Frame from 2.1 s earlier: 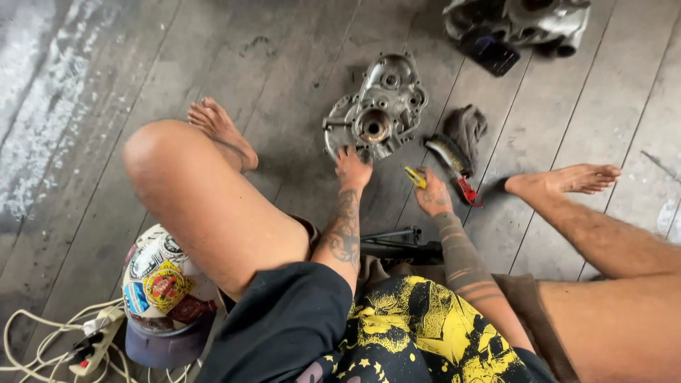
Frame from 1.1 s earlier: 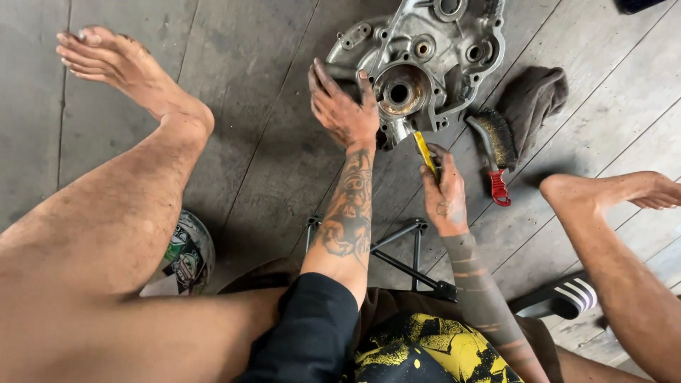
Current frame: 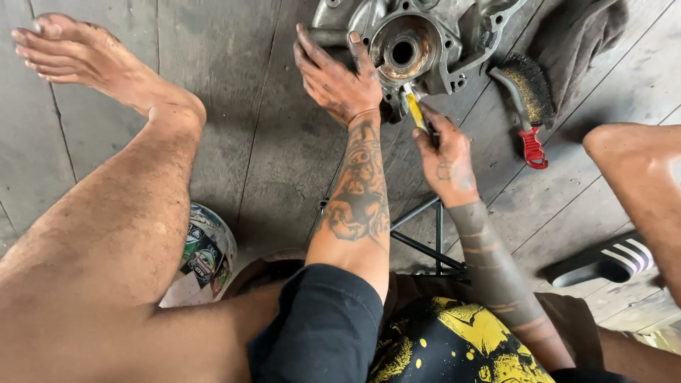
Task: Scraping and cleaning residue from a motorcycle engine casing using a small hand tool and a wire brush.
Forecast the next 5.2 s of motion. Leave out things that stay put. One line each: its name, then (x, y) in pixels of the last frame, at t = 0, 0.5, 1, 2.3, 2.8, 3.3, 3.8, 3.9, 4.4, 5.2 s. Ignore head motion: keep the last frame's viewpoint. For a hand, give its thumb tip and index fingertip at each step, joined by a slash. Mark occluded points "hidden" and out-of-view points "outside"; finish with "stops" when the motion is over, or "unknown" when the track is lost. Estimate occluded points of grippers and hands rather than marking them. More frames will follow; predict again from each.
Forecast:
yellow utility knife: (416, 111) (430, 106) (415, 107) (424, 107) (404, 83) (391, 71) stops
silver engine casing half with rusty round bore: (420, 37) (419, 45) (419, 43) (417, 40) (419, 31) (424, 19) (429, 15) (431, 14) (429, 13) (430, 4)
left hand: (354, 37)/(297, 28) (355, 37)/(297, 29) (354, 36)/(297, 28) (353, 34)/(296, 25) (364, 3)/outside (386, 63)/outside (390, 63)/outside (389, 61)/outside (394, 62)/outside (390, 58)/outside
right hand: (422, 130)/(426, 101) (430, 123)/(430, 97) (422, 128)/(420, 100) (434, 121)/(433, 105) (405, 106)/(413, 76) (396, 94)/(396, 64) (400, 93)/(396, 62) (399, 92)/(395, 60) stops

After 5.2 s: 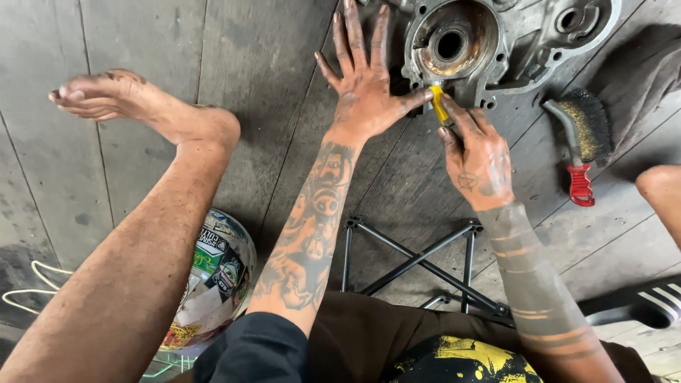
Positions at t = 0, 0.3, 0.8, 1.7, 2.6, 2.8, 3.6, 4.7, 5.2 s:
yellow utility knife: (439, 106) (439, 107) (438, 105) (431, 92) (434, 77) (435, 80) (478, 133) outside outside
silver engine casing half with rusty round bore: (490, 40) (489, 42) outside (498, 19) (506, 32) (507, 28) (500, 26) (487, 29) (507, 199)
left hand: (438, 89)/(381, 10) (437, 95)/(381, 8) (430, 87)/(385, 6) (422, 77)/(388, 9) (426, 81)/(389, 10) (426, 83)/(389, 9) (435, 84)/(387, 5) (426, 97)/(395, 34) (594, 196)/(545, 23)
right hand: (443, 126)/(445, 96) (442, 127)/(446, 96) (439, 124)/(438, 90) (437, 115)/(431, 87) (444, 101)/(440, 65) (443, 112)/(439, 72) (491, 142)/(488, 139) outside unknown

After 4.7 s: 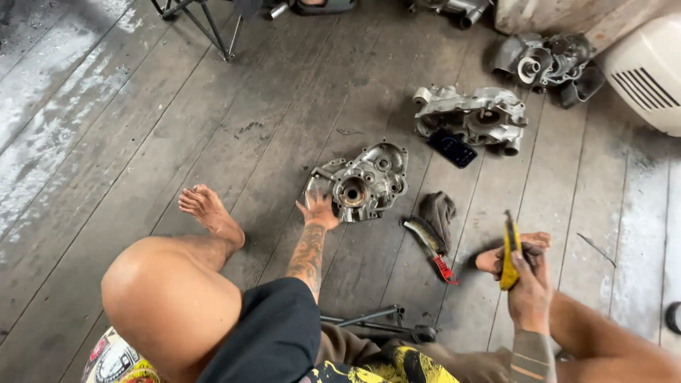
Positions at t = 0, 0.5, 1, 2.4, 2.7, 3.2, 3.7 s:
yellow utility knife: (510, 255) (573, 303) (637, 351) (370, 205) (363, 200) stops
silver engine casing half with rusty round bore: (362, 184) (369, 200) (369, 200) (363, 176) stops
left hand: (345, 216)/(328, 193) (372, 167)/(353, 144) (173, 201)/(149, 149) (353, 215)/(349, 182) (351, 218)/(360, 198) (345, 226)/(360, 196) (346, 230)/(358, 198)

